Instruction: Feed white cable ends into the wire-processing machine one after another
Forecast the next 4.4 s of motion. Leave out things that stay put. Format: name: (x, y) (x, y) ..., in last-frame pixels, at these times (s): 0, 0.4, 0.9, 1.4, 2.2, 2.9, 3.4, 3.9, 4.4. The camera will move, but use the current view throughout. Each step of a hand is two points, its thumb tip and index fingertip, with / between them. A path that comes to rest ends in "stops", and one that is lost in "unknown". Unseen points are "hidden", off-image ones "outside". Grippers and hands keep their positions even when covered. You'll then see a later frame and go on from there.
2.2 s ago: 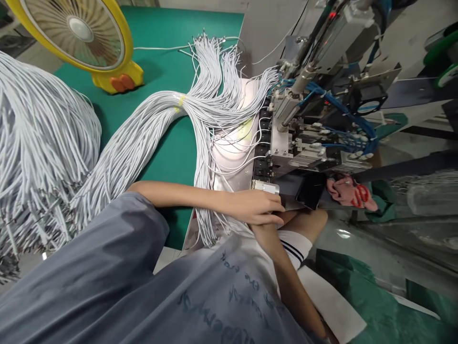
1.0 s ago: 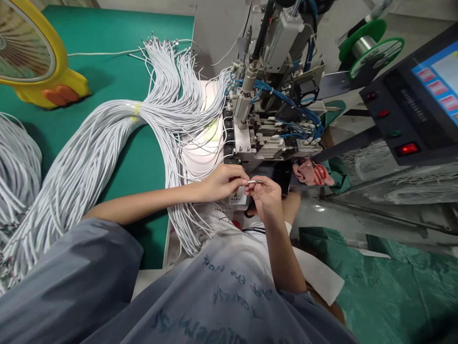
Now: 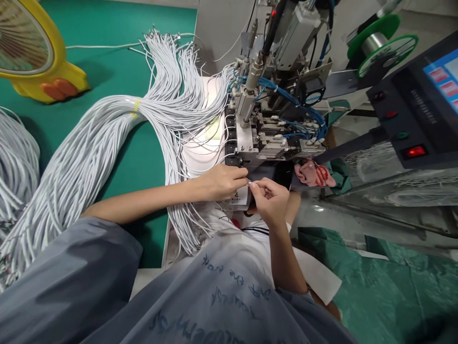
white cable: (249, 182) (250, 184) (249, 180) (248, 181) (249, 177) (248, 176) (248, 173) (246, 174) (244, 169)
left hand: (243, 182)/(241, 187) (249, 188)/(249, 192) (244, 183)/(245, 187) (245, 181)/(245, 186) (247, 179)/(249, 182) (247, 180)/(248, 184) (249, 176)/(248, 181) (243, 176)/(248, 180) (243, 170)/(247, 174)
right hand: (252, 184)/(251, 191) (255, 180)/(249, 188) (254, 180)/(249, 186) (254, 179)/(248, 184) (254, 174)/(250, 182) (259, 177)/(251, 170) (254, 180)/(250, 171) (253, 178)/(250, 174) (253, 168)/(252, 166)

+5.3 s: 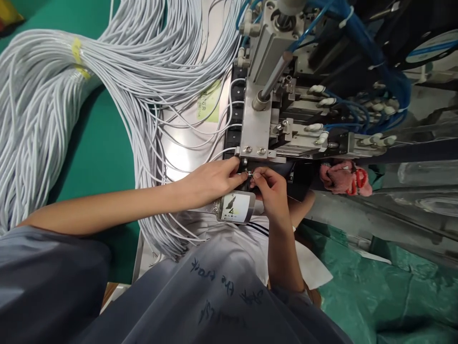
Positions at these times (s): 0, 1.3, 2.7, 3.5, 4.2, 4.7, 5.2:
right hand: (253, 172)/(254, 178) (252, 174)/(252, 177) (250, 175)/(251, 175) (253, 176)/(252, 175) (260, 177)/(258, 178) (253, 178)/(251, 180) (252, 175)/(254, 179)

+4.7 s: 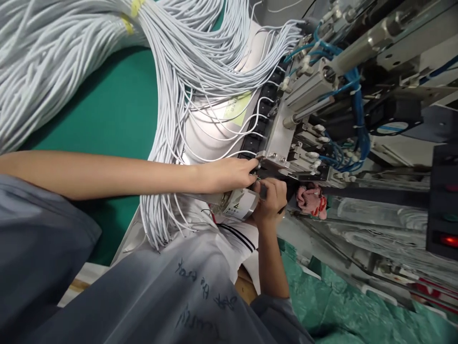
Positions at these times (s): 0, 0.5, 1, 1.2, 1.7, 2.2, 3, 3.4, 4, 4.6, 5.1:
white cable: (257, 178) (257, 178) (257, 177) (257, 175) (258, 176) (252, 176) (251, 153) (248, 151) stops
white cable: hidden hidden hidden hidden hidden hidden (172, 211) (205, 219) (287, 239) (276, 227) (275, 228)
left hand: (246, 178)/(246, 180) (244, 177)/(245, 179) (245, 177)/(247, 179) (245, 178)/(249, 179) (245, 178)/(247, 179) (233, 169)/(229, 176) (235, 159)/(237, 161) (263, 246)/(266, 227) (276, 224)/(266, 226) (265, 215)/(260, 217) (265, 217)/(252, 214)
right hand: (259, 183)/(257, 184) (260, 180)/(259, 184) (262, 179)/(258, 176) (262, 177)/(257, 173) (262, 176)/(259, 178) (263, 174)/(261, 186) (177, 210)/(176, 210) unknown

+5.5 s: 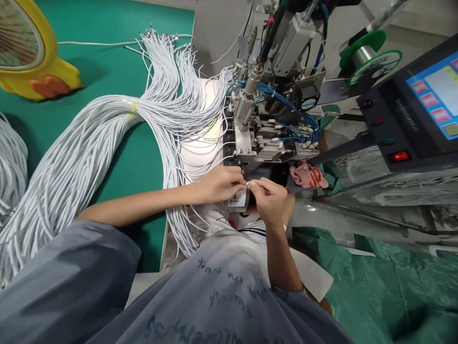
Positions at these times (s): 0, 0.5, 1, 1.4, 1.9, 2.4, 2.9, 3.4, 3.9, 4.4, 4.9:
white cable: (247, 184) (242, 171) (243, 171) (241, 170) (230, 159) (227, 156) stops
white cable: hidden hidden hidden hidden hidden hidden (258, 196) (258, 189) (257, 191) (256, 190) (250, 179)
left hand: (245, 184)/(241, 187) (235, 172)/(232, 176) (230, 173)/(240, 171) (228, 172)/(237, 171) (219, 165)/(222, 163) (254, 206)/(256, 195) (252, 194)/(252, 199) (251, 190)/(250, 196) (248, 190)/(252, 193) (245, 190)/(248, 193) (245, 184)/(244, 186)
right hand: (251, 182)/(249, 191) (250, 169)/(247, 177) (246, 168)/(247, 177) (246, 167)/(244, 176) (237, 192)/(232, 195) (237, 206)/(234, 207) (270, 194)/(256, 193) (257, 190)/(253, 192) (260, 189)/(255, 194) (258, 190)/(253, 197) (256, 177)/(249, 184)

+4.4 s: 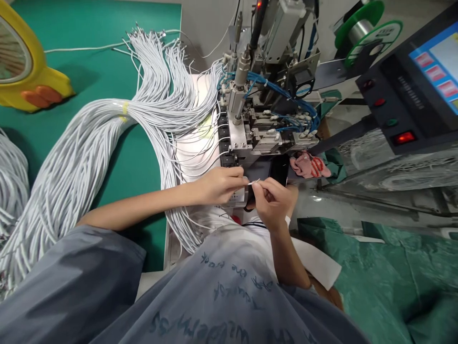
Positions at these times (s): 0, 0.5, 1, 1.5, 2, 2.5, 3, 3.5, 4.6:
white cable: (250, 183) (246, 173) (242, 163) (241, 160) (228, 155) (222, 151) stops
white cable: hidden hidden hidden hidden hidden (188, 211) (245, 194) (252, 190) (247, 188)
left hand: (241, 185)/(246, 188) (242, 179)/(242, 181) (227, 171)/(239, 165) (227, 170)/(240, 165) (217, 163)/(220, 163) (220, 161)/(221, 164) (251, 197)/(254, 185) (245, 190)/(253, 196) (247, 190)/(247, 195)
right hand: (255, 184)/(251, 192) (253, 171)/(247, 179) (245, 162)/(246, 172) (244, 162)/(244, 171) (251, 173)/(247, 180) (192, 212)/(186, 215) (246, 197)/(246, 199) (275, 184)/(259, 188) (253, 187)/(250, 192)

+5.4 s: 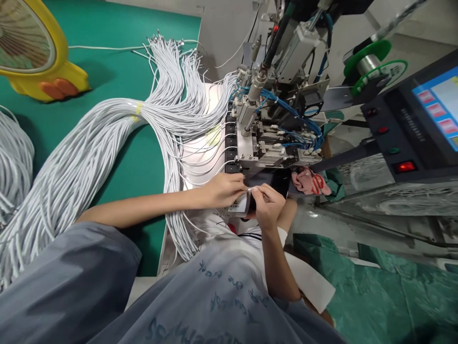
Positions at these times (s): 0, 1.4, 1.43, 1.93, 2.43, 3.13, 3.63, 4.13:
white cable: (249, 189) (244, 176) (244, 176) (235, 173) (229, 161) stops
white cable: hidden hidden hidden hidden (194, 219) (245, 202) (236, 205) (227, 208)
bunch of white cable ends: (226, 90) (226, 90) (226, 90) (226, 90) (226, 90) (226, 90) (222, 80) (218, 72)
left hand: (245, 190)/(245, 192) (233, 178)/(240, 176) (233, 178)/(240, 176) (221, 176)/(224, 176) (233, 186)/(234, 187) (223, 79)/(217, 86) unknown
right hand: (254, 187)/(251, 196) (247, 172)/(246, 180) (247, 172)/(246, 180) (258, 175)/(254, 183) (194, 219)/(190, 227) (256, 203)/(254, 209) unknown

